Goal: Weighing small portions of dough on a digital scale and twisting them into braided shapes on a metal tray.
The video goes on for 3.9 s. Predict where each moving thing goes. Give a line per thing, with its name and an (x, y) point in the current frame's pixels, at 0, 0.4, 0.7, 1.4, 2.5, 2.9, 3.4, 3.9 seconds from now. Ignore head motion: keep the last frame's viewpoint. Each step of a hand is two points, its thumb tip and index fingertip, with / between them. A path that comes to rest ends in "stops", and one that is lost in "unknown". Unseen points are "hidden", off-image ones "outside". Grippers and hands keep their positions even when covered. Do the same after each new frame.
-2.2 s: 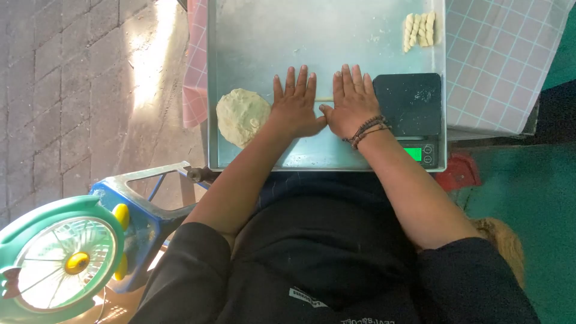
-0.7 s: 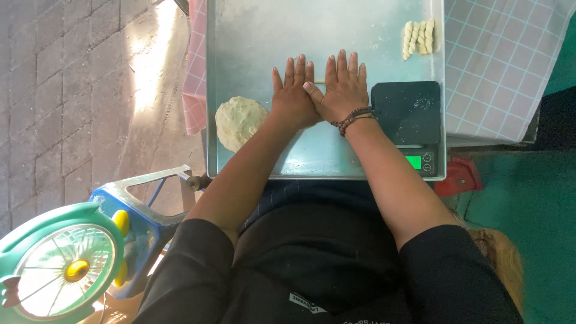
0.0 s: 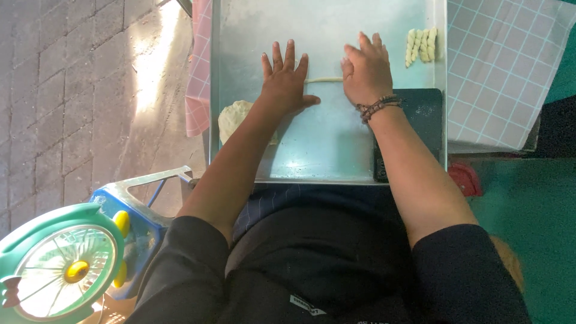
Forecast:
thin dough strand: (323, 80) (322, 83) (323, 131) hidden (322, 108) (319, 97) (322, 89) (324, 95)
left hand: (318, 102)/(304, 55) (298, 81)/(294, 93) (299, 136)/(308, 127) (313, 165)/(315, 135) (337, 145)/(316, 81) (339, 125)/(316, 63) (332, 114)/(312, 49) (300, 93)/(296, 105)
right hand: (346, 59)/(345, 47) (336, 81)/(338, 84) (336, 128)/(337, 130) (314, 162)/(321, 130) (315, 105)/(333, 76) (320, 77)/(343, 49) (337, 48)/(351, 30) (341, 90)/(339, 97)

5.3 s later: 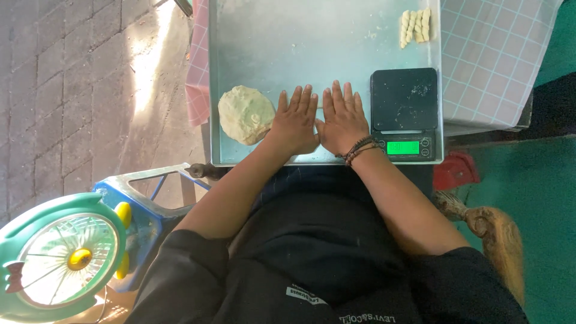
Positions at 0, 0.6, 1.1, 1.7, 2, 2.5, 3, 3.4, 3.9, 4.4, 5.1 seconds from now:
thin dough strand: (320, 108) (320, 91) (319, 76) (327, 69) (325, 74) (322, 115) (311, 115) (315, 99) (310, 99) (312, 95) (316, 83)
left hand: (318, 132)/(314, 98) (337, 109)/(316, 61) (343, 95)/(312, 38) (318, 83)/(309, 70) (304, 72)/(296, 85) (299, 124)/(306, 109) (311, 147)/(312, 118) (301, 127)/(312, 97) (294, 105)/(297, 92) (306, 123)/(313, 96) (309, 95)/(309, 62)
right hand: (315, 120)/(327, 92) (313, 79)/(336, 53) (316, 46)/(340, 20) (342, 46)/(350, 56) (339, 68)/(339, 72) (338, 107)/(339, 109) (313, 145)/(317, 113) (309, 129)/(321, 100) (309, 120)/(323, 90) (311, 125)/(320, 96) (312, 97)/(323, 56)

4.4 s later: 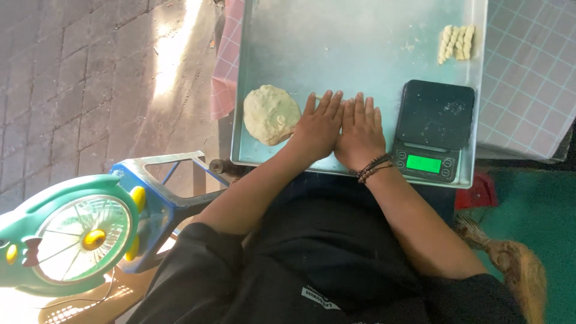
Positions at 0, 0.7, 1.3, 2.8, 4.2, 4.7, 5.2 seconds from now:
thin dough strand: (342, 103) (347, 90) (348, 84) hidden (350, 99) (343, 94) (348, 83)
left hand: (332, 131)/(342, 104) (338, 102)/(342, 68) (320, 84)/(319, 94) (339, 134)/(340, 104) (362, 137)/(349, 80) (343, 127)/(344, 96) (342, 102)/(342, 70)
right hand: (337, 133)/(349, 103) (340, 104)/(358, 63) (368, 86)/(373, 93) (339, 130)/(353, 101) (260, 164)/(222, 143) (346, 123)/(351, 92) (344, 95)/(360, 67)

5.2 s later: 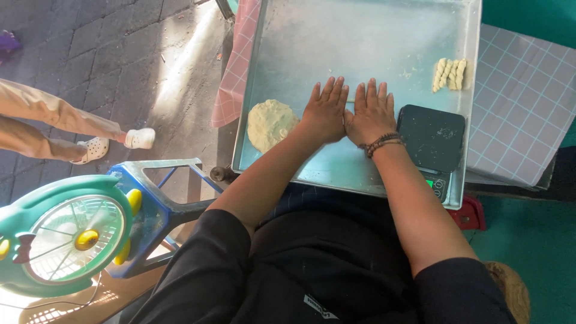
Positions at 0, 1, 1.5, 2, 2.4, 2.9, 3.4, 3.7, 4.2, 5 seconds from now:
thin dough strand: (350, 102) (344, 129) (335, 143) (334, 145) (338, 133) (344, 124) (350, 115) (350, 108) (351, 98) (350, 106)
left hand: (344, 119)/(345, 89) (327, 123)/(330, 123) (314, 147)/(322, 137) (323, 178)/(331, 149) (330, 163)/(336, 134) (344, 168)/(343, 113) (358, 153)/(351, 87) (363, 140)/(352, 76) (370, 125)/(354, 63) (324, 95)/(318, 107)
right hand: (345, 112)/(362, 88) (359, 130)/(355, 129) (384, 134)/(376, 126) (328, 174)/(337, 146) (330, 159)/(343, 132) (339, 136)/(354, 107) (341, 112)/(359, 88) (350, 96)/(368, 75) (356, 78)/(374, 55) (366, 107)/(369, 111)

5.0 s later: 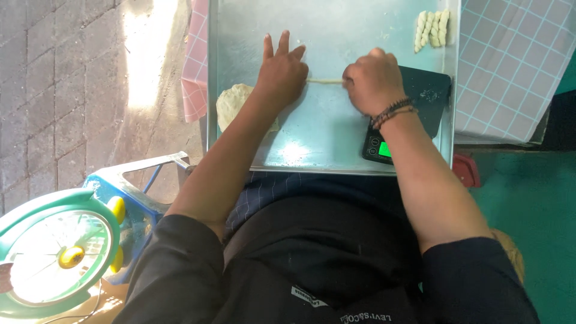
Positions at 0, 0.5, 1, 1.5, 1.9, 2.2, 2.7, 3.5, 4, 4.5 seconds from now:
thin dough strand: (325, 81) (328, 109) (324, 103) (332, 91) (338, 81) (340, 76) (324, 65) (332, 85) (329, 103) (325, 121)
left hand: (294, 73)/(290, 87) (312, 136)/(320, 112) (318, 144)/(323, 107) (333, 108)/(333, 75) (350, 98)/(340, 54) (355, 90)/(346, 40) (292, 68)/(304, 35) (323, 97)/(324, 91) (325, 119)/(321, 100) (321, 131)/(320, 115)
right hand: (341, 79)/(346, 83) (349, 121)/(339, 103) (319, 145)/(329, 102) (328, 105)/(338, 74) (336, 94)/(347, 55) (335, 89)/(353, 44) (363, 66)/(361, 82) (341, 85)/(341, 82) (328, 107)/(334, 101) (331, 120)/(333, 112)

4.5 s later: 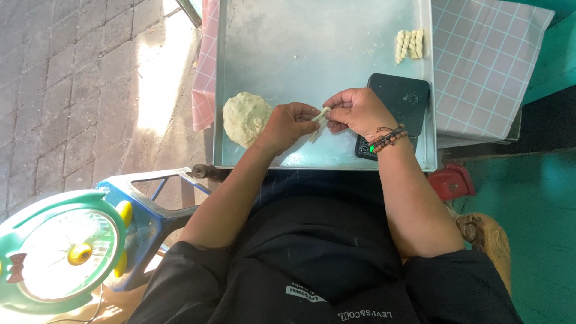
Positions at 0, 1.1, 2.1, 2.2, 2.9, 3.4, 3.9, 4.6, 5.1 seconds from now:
right hand: (325, 115)/(327, 110) (325, 118)/(319, 110) (326, 129)/(318, 122) (326, 131)/(318, 125) (326, 120)/(322, 115) (320, 117)/(318, 112) stops

